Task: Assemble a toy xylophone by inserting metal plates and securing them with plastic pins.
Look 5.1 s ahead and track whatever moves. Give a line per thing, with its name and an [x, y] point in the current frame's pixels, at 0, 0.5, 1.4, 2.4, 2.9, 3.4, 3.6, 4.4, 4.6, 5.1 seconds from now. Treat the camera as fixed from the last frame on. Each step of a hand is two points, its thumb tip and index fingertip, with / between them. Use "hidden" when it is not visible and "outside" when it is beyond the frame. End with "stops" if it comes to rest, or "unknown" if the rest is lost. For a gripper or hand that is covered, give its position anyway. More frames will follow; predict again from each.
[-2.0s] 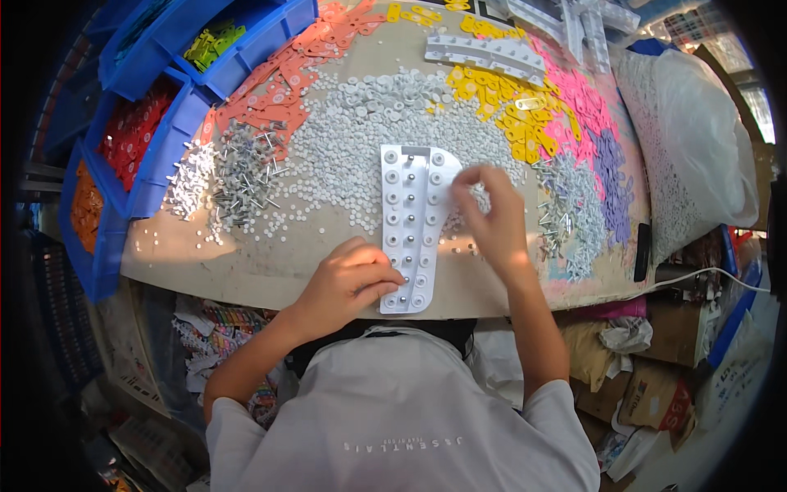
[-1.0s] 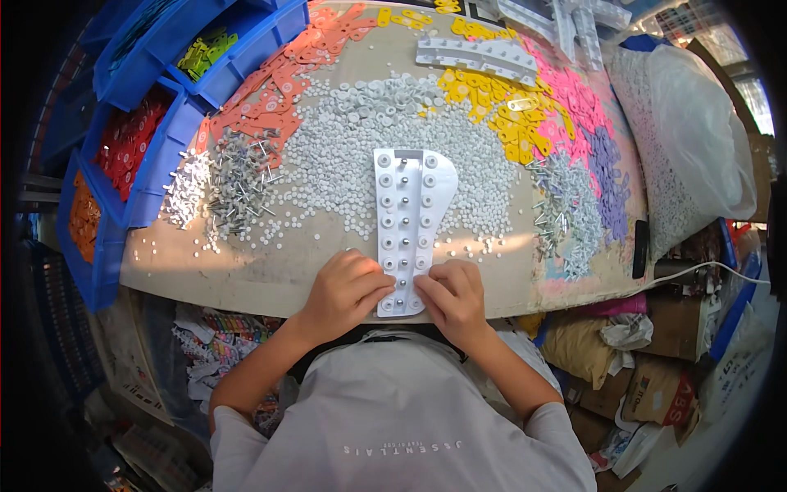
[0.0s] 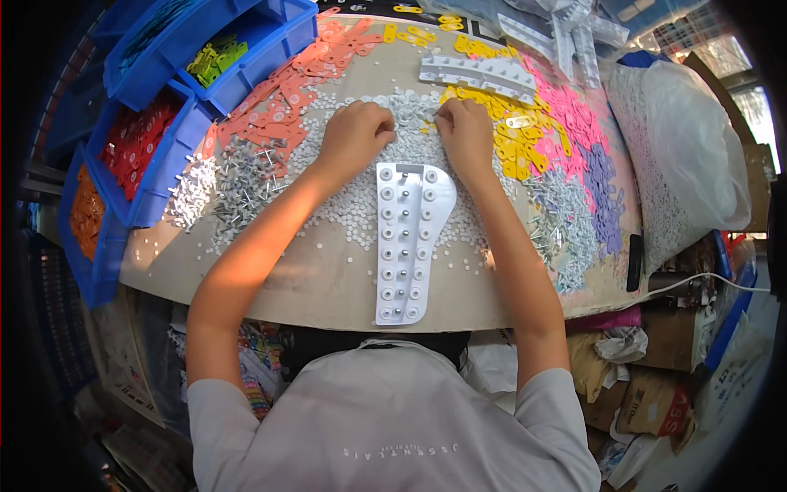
red xylophone plate: hidden hidden hidden hidden hidden hidden hidden [205, 178] [336, 163] [448, 170]
small white washer: hidden [383, 139] [390, 312] stops
small white washer: hidden [449, 141] [413, 312] stops
left hand: [391, 135]/[386, 128] [381, 148]/[375, 142] [379, 321]/[385, 311] [344, 272]/[337, 255] [115, 228]/[103, 218] [120, 250]/[121, 246] [123, 247]/[123, 249] [120, 224]/[111, 209] [120, 227]/[111, 212] [111, 230]/[109, 229]
right hand: [439, 120]/[443, 116] [449, 154]/[452, 146] [415, 315]/[417, 310] [478, 262]/[481, 253] [330, 207]/[314, 190] [159, 154]/[160, 143] [160, 142]/[168, 133] [210, 164]/[214, 156] [343, 163]/[350, 150] [444, 172]/[450, 170]

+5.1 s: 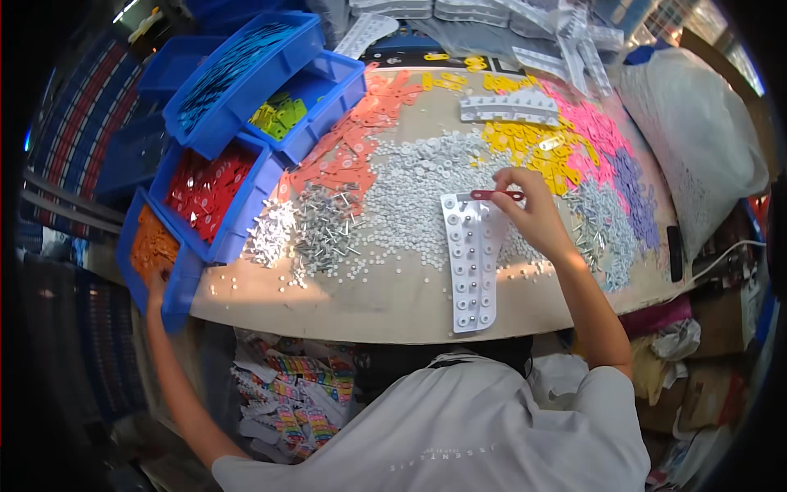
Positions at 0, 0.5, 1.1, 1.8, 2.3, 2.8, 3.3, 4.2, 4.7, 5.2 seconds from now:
red xylophone plate: [497, 196] [455, 221] [461, 220] [461, 221] [465, 220] stops
orange xylophone plate: hidden [126, 280] [451, 192] [466, 203] stops
green xylophone plate: hidden hidden hidden hidden hidden hidden [274, 104] [480, 249] [470, 253] [479, 253]
blue xylophone plate: hidden hidden hidden hidden hidden hidden [208, 97] [381, 177] [471, 234] [479, 235]
left hand: [171, 273]/[169, 272] [125, 280]/[122, 276] [424, 201]/[419, 199] [420, 157]/[408, 113] [224, 102]/[222, 105] [233, 113]/[237, 113] [205, 80]/[215, 84] [359, 178]/[361, 175] [456, 239]/[450, 232] [469, 239]/[466, 224]
right hand: [494, 197]/[499, 195] [463, 217]/[469, 214] [460, 220]/[488, 169] [461, 221]/[490, 171] [432, 205]/[428, 173] [312, 109]/[316, 95] [293, 120]/[295, 111] [486, 252]/[488, 244] [466, 255]/[482, 215] [468, 256]/[488, 216]

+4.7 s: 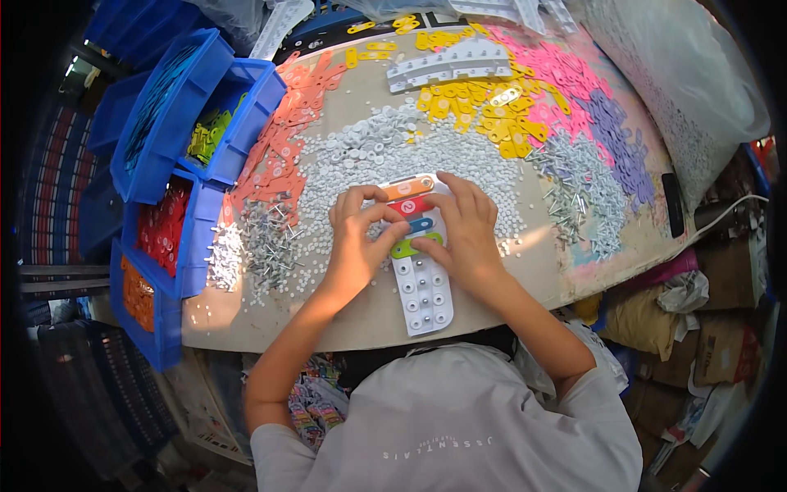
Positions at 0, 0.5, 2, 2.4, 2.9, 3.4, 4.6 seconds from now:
yellow xylophone plate: hidden hidden hidden hidden [461, 103] [507, 217] [422, 283]
salmon xylophone plate: hidden hidden hidden hidden [263, 172] [279, 175] [408, 268]
left hand: [403, 230]/[395, 223] [421, 225]/[413, 210] [274, 180]/[271, 169] [274, 184]/[268, 175] [276, 181]/[271, 172] [280, 177]/[276, 183] [402, 278]/[404, 268]
right hand: [419, 244]/[428, 198] [422, 245]/[436, 198] [458, 131]/[441, 120] [424, 106]/[416, 104] [458, 110]/[449, 93] [515, 215]/[517, 208] [468, 272]/[473, 255]

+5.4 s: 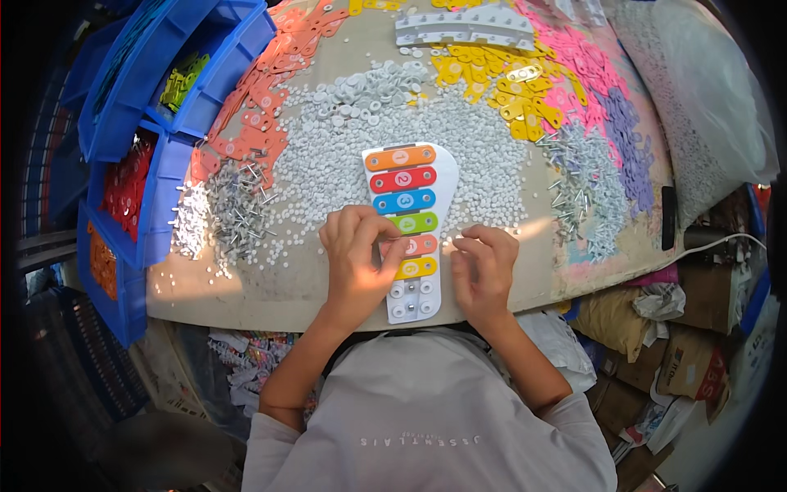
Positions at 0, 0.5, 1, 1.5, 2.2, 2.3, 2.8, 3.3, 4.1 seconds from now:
pink xylophone plate: hidden hidden hidden [583, 81] [477, 204] [444, 252] [407, 296] [412, 287] [408, 281]
left hand: [400, 245]/[393, 237] [414, 321]/[378, 267] [413, 319]/[384, 266] [403, 315]/[370, 269] [370, 293]/[359, 272] [370, 292]/[361, 273] [396, 298]/[386, 285] [398, 289]/[382, 279] [391, 311]/[372, 280]
right hand: [456, 254]/[459, 243] [544, 131]/[549, 110] [584, 92]/[592, 78] [591, 90]/[592, 85] [505, 196]/[494, 184] [473, 241]/[463, 228] [433, 297]/[432, 289] [433, 283]/[444, 279] [630, 207]/[638, 215]

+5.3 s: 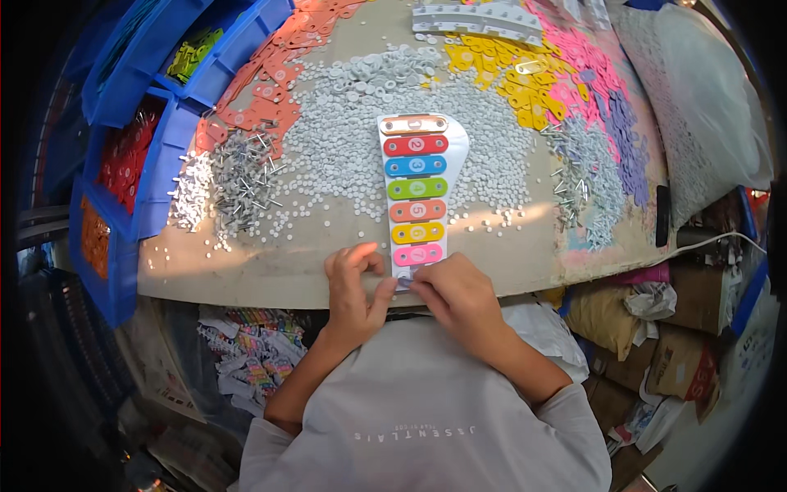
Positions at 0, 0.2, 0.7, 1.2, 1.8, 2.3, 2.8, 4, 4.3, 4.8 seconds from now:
white plastic pin: hidden hidden hidden hidden hidden hidden [366, 137] [392, 128] stops
white plastic pin: hidden hidden hidden hidden hidden hidden [486, 128] [436, 124] stops
left hand: [386, 275]/[370, 243] [391, 276]/[377, 243] [397, 275]/[389, 249] [201, 244]/[202, 242] [193, 215]/[191, 213] [300, 237]/[303, 234] [357, 137]/[364, 140] [410, 121]/[391, 135] [408, 123]/[391, 133] [209, 151]/[214, 154]
right hand: [415, 287]/[422, 277] [416, 283]/[424, 269] [437, 267]/[456, 257] [461, 252]/[464, 255] [521, 232]/[524, 232] [592, 233]/[594, 230] [487, 135]/[495, 130] [440, 125]/[456, 133] [440, 124]/[460, 132] [596, 172]/[604, 165]

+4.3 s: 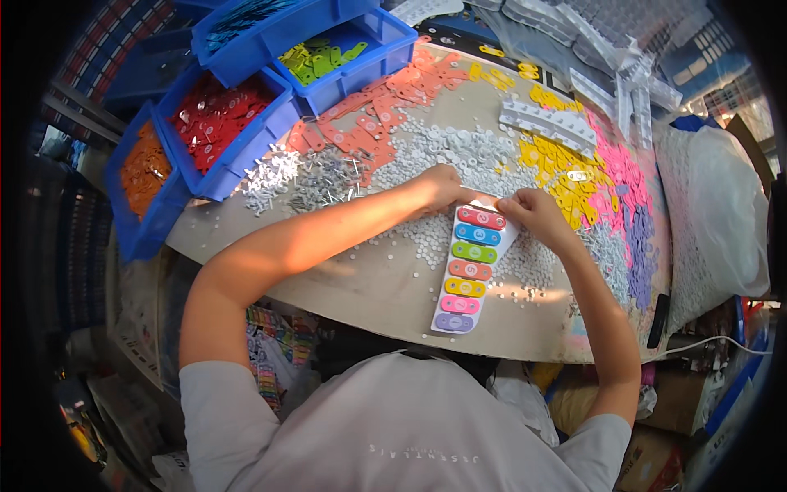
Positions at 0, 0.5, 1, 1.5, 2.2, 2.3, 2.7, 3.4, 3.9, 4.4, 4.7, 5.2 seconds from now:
white plastic pin: hidden hidden hidden hidden [398, 189] [417, 204] [451, 207] [458, 213] [457, 214] [457, 213] [458, 214] [464, 215]
white plastic pin: hidden hidden hidden hidden [539, 225] [538, 222] [507, 226] [510, 213] [497, 217] [491, 222] [489, 223] [499, 225]
left hand: [474, 197]/[458, 201] [306, 153]/[307, 158] [283, 171]/[282, 168] [291, 178]/[291, 172] [382, 187]/[387, 176] [409, 207]/[412, 198] [446, 206]/[449, 204] [456, 211]/[453, 210] [463, 212]/[448, 199] [466, 214]/[446, 211] [469, 216]/[451, 209] [455, 218]/[447, 206]
right hand: [499, 206]/[510, 216] [610, 274]/[617, 269] [608, 281]/[610, 279] [616, 277]/[617, 275] [539, 233]/[542, 222] [539, 227]/[543, 220] [527, 223]/[526, 217] [517, 209]/[521, 217] [499, 213]/[497, 221] [491, 220]/[512, 219] [488, 219]/[507, 212] [533, 228]/[545, 223]

